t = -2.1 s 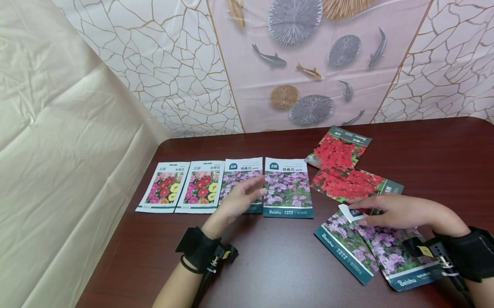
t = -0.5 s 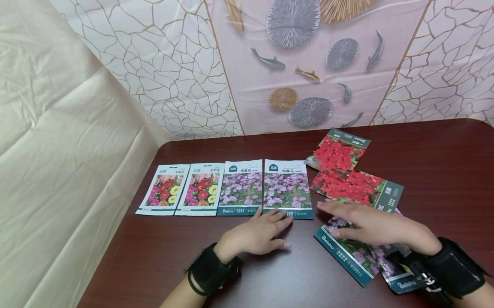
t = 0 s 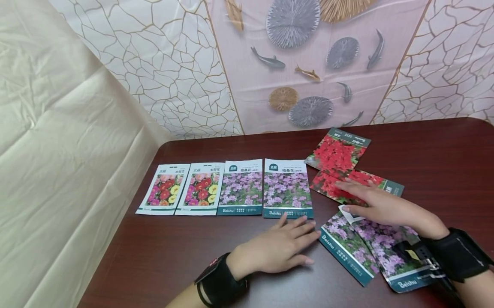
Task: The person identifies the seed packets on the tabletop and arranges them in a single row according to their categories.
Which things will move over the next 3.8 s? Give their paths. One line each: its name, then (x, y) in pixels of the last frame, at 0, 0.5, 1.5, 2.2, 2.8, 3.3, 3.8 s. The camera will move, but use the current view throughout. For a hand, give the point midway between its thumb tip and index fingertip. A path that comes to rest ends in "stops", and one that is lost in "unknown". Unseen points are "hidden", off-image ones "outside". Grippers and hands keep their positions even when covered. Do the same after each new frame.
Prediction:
large glossy purple flower seed packet: (392, 246) (392, 246) (392, 246) (395, 246) (413, 243) (420, 242) (430, 240)
red flower seed packet: (356, 189) (356, 189) (359, 191) (369, 192) (392, 190) (415, 189) (439, 188)
red flower seed packet: (338, 153) (338, 153) (339, 153) (344, 151) (357, 151) (375, 151) (396, 150)
left hand: (321, 245) (331, 261) unknown
right hand: (341, 196) (344, 199) (345, 199) (358, 203) (382, 199) unknown

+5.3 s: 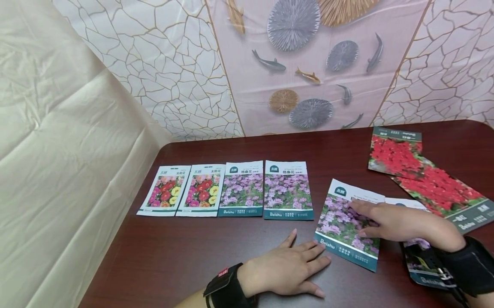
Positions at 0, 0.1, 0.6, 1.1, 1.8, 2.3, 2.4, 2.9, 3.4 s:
purple flower seed packet: (351, 222) (351, 222) (350, 221) (347, 208) (343, 197) (343, 196) (341, 194) (337, 188) (336, 189)
right hand: (356, 220) (357, 221) (352, 244) (353, 235) (350, 216) (348, 231) (347, 229) (346, 218) (356, 202)

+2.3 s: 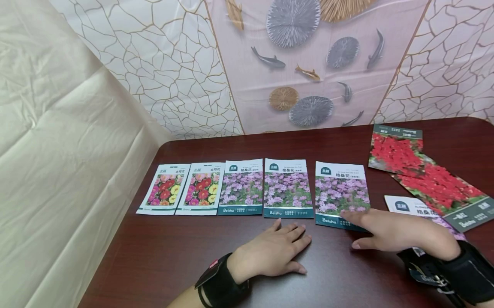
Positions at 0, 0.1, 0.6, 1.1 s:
purple flower seed packet: (343, 194) (341, 192) (337, 187) (335, 187)
right hand: (348, 230) (347, 227) (346, 216) (356, 200)

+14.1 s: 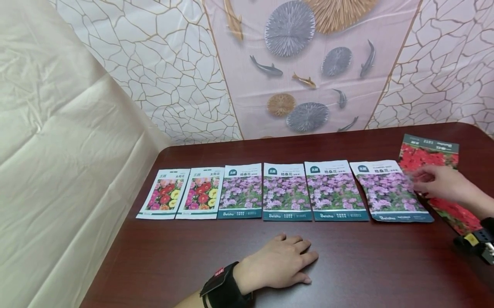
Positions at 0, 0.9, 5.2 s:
left hand: (320, 267) (321, 249) (270, 208)
right hand: (412, 181) (391, 201) unknown

